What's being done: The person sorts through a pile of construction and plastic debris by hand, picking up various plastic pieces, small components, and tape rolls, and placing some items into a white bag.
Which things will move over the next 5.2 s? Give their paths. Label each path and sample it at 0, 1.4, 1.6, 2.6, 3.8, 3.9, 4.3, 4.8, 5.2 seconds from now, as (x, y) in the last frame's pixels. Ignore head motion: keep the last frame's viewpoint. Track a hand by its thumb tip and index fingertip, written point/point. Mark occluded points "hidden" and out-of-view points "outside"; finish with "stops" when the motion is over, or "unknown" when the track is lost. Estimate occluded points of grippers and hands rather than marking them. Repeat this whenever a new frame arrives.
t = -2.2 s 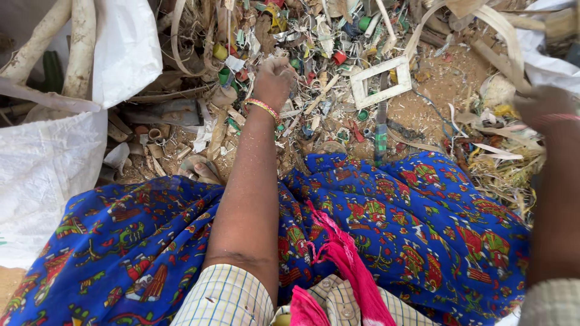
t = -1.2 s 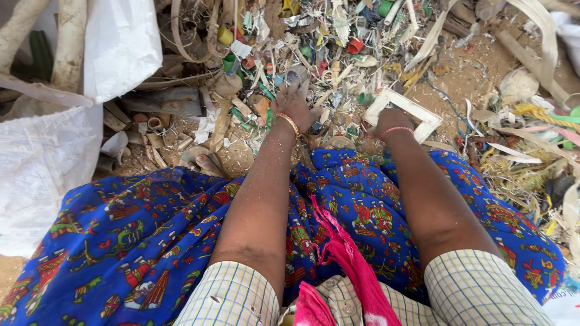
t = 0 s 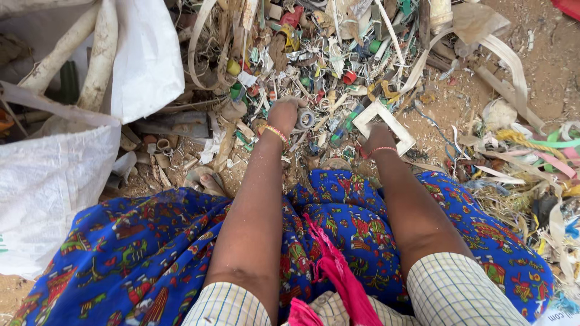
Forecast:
white rectangular switch frame: (384, 127) (379, 90) (380, 86) (348, 85) (366, 88) (336, 51) outside outside outside
knife with green taped handle: (347, 122) (358, 139) (357, 137) hidden hidden hidden hidden hidden hidden
green bottle cap: hidden hidden hidden (328, 80) (238, 7) outside outside (81, 1) (57, 15)
red plastic cap: (349, 77) hidden hidden hidden (355, 65) (315, 26) (211, 60) (82, 101) outside
left hand: (297, 102)/(303, 103) (304, 78)/(302, 73) (300, 68)/(303, 65) (339, 113)/(305, 107) (229, 30)/(208, 19) outside outside outside (288, 102)/(272, 92)
right hand: (364, 136)/(372, 127) (354, 105)/(366, 101) (364, 105)/(362, 102) (333, 112)/(330, 104) (352, 63)/(358, 55) (311, 28)/(319, 16) outside (192, 157)/(184, 154) (339, 102)/(337, 98)

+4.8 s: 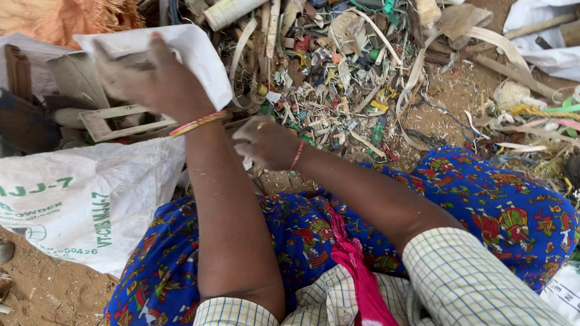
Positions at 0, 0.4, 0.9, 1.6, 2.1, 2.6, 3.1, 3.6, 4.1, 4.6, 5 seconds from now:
green bottle cap: (174, 56) (159, 67) (159, 67) hidden hidden hidden hidden hidden hidden hidden hidden
red plastic cap: (178, 117) (114, 146) stops
short beige pipe piece: hidden hidden hidden (273, 93) (277, 95) (280, 97) (301, 106) (290, 104) (293, 113) (298, 123) (292, 112)
light blue cap: hidden hidden hidden hidden hidden hidden (317, 119) (333, 125) (307, 111) (300, 107) (302, 109)
white tape roll: hidden hidden hidden hidden hidden hidden (338, 130) (338, 130) (338, 130) (322, 109) (306, 90)
left hand: (144, 34)/(82, 38) (316, 112)/(303, 107) (306, 105)/(295, 100) (277, 87)/(273, 87) (281, 92)/(272, 83) (284, 95)/(276, 87) (302, 111)/(302, 101) (300, 112)/(292, 100) (308, 98)/(309, 112) (299, 90)/(306, 96) (305, 97)/(302, 90)
right hand: (250, 152)/(244, 149) (360, 111)/(357, 108) (344, 146)/(347, 127) (327, 149)/(322, 133) (332, 124)/(320, 115) (346, 138)/(345, 138) (346, 122)/(346, 122) (335, 134)/(335, 126) (315, 115)/(312, 103) (344, 133)/(353, 131) (314, 96)/(313, 91)

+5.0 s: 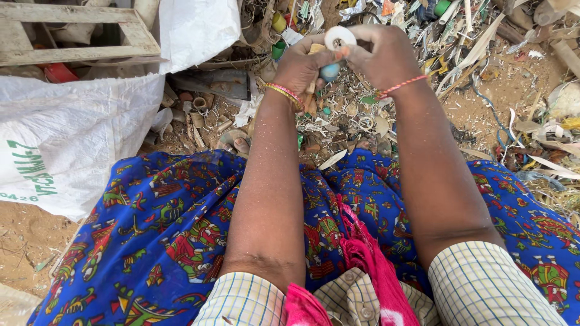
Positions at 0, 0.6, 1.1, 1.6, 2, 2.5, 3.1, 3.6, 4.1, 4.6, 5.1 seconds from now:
short beige pipe piece: (314, 68) (269, 37) (287, 40) (286, 46) (273, 48) (246, 54) (264, 52) (278, 50) (293, 60) hidden hidden
light blue cap: (330, 71) (292, 46) (308, 59) (306, 66) (295, 65) (272, 60) (273, 64) (300, 66) (308, 85) hidden hidden
white tape roll: (340, 41) (286, 17) (307, 29) (307, 39) (291, 39) (259, 37) (262, 42) (296, 40) (312, 62) (313, 108) (312, 103)
small pink cap: hidden (325, 118) (325, 118) (358, 85) (345, 93) hidden hidden hidden hidden hidden hidden
green pipe fitting: hidden hidden hidden hidden hidden hidden hidden (312, 126) (343, 109) (376, 91) (378, 75)
left hand: (336, 52)/(333, 39) (286, 20)/(283, 21) (306, 33)/(300, 35) (305, 37)/(298, 38) (289, 35)/(280, 37) (259, 33)/(250, 41) (259, 37)/(251, 44) (295, 39)/(287, 40) (313, 64)/(300, 60) (308, 104)/(305, 99) (307, 99)/(303, 90)
right hand: (349, 53)/(349, 44) (333, 114)/(323, 114) (334, 110)/(333, 104) (353, 82)/(353, 63) (343, 102)/(347, 91) (315, 109)/(317, 111) (292, 93)/(281, 80) (394, 114)/(384, 112) (333, 139)/(337, 131) (367, 109)/(373, 97) (366, 95)/(374, 89)

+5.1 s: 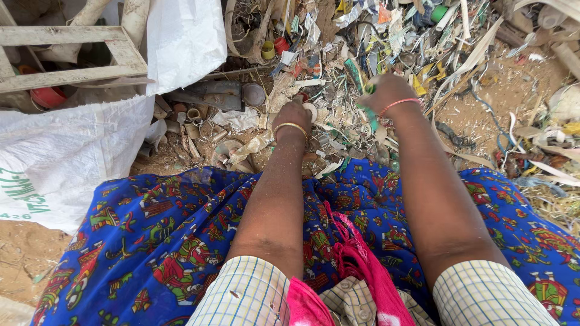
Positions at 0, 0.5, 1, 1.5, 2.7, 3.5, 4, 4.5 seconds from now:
knife with green taped handle: hidden (410, 82) hidden hidden (453, 83) (437, 116) (437, 116) (426, 94)
white tape roll: (308, 112) (315, 98) (258, 80) (129, 40) stops
green pipe fitting: (372, 86) (392, 92) outside hidden hidden hidden hidden hidden
teal plastic tube: hidden hidden outside (110, 20) stops
long beige plastic piece: hidden hidden hidden hidden (346, 69) (362, 54) (387, 103) (353, 70)
left hand: (303, 109)/(299, 101) (316, 99)/(310, 96) outside outside (336, 99)/(336, 91) (345, 77)/(347, 68) (339, 144)/(349, 140) (333, 109)/(337, 107)
right hand: (361, 105)/(369, 99) (414, 84)/(398, 78) outside (305, 86)/(306, 63) (373, 114)/(373, 109) (325, 135)/(337, 118) (345, 116)/(346, 112) (379, 116)/(401, 112)

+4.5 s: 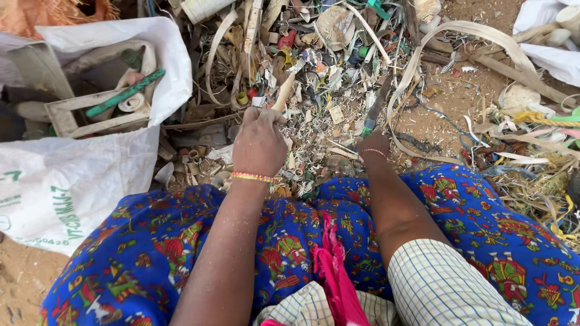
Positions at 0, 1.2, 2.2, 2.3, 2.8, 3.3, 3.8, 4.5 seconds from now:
knife with green taped handle: (376, 109) (365, 140) stops
long beige plastic piece: (284, 92) (279, 100) (245, 100) (253, 104) (244, 106) (250, 109) (251, 109) (250, 103)
yellow plastic scrap: hidden hidden hidden hidden hidden (332, 107) (338, 126) (313, 123)
left hand: (275, 123)/(280, 122) (265, 137)/(273, 132) (280, 127)/(268, 112) (284, 127)/(269, 120) (274, 125)/(262, 124) (282, 126)/(267, 125) stops
right hand: (357, 139)/(377, 132) (354, 134)/(347, 132) (284, 134)/(277, 107) (286, 133)/(279, 100) (285, 171)/(280, 150) (342, 119)/(341, 116) (365, 119)/(359, 106) (316, 120)/(312, 118)

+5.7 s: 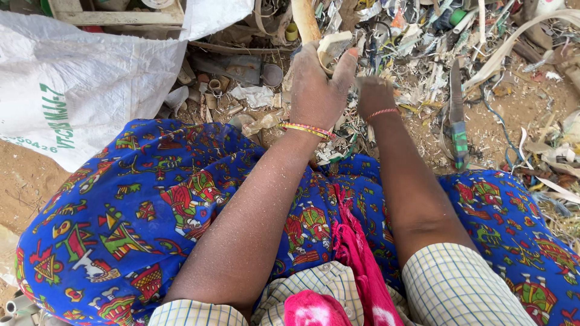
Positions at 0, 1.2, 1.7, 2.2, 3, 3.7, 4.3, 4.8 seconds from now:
long beige plastic piece: (305, 21) (316, 28) (305, 36) (308, 34) (305, 21) (317, 20) (317, 24) (323, 26)
small white plastic block: (333, 45) (343, 53) (335, 55) (338, 33) (337, 34) (350, 35) (347, 27) (352, 28)
grey-beige plastic strip: hidden hidden (400, 29) (315, 36) (314, 41) (326, 42) (323, 37) (328, 36)
left hand: (355, 54)/(328, 47) (362, 63)/(333, 59) (359, 57)/(326, 59) (341, 42)/(334, 52) (338, 48)/(327, 59) (355, 45)/(343, 52) (351, 41)/(340, 43) (354, 44)/(342, 45)
right hand: (365, 92)/(356, 82) (352, 119)/(357, 114) (395, 48)/(391, 56) (347, 92)/(353, 79) (388, 92)/(388, 87) (386, 72)/(399, 59) (380, 107)/(390, 89) (398, 75)/(391, 77)

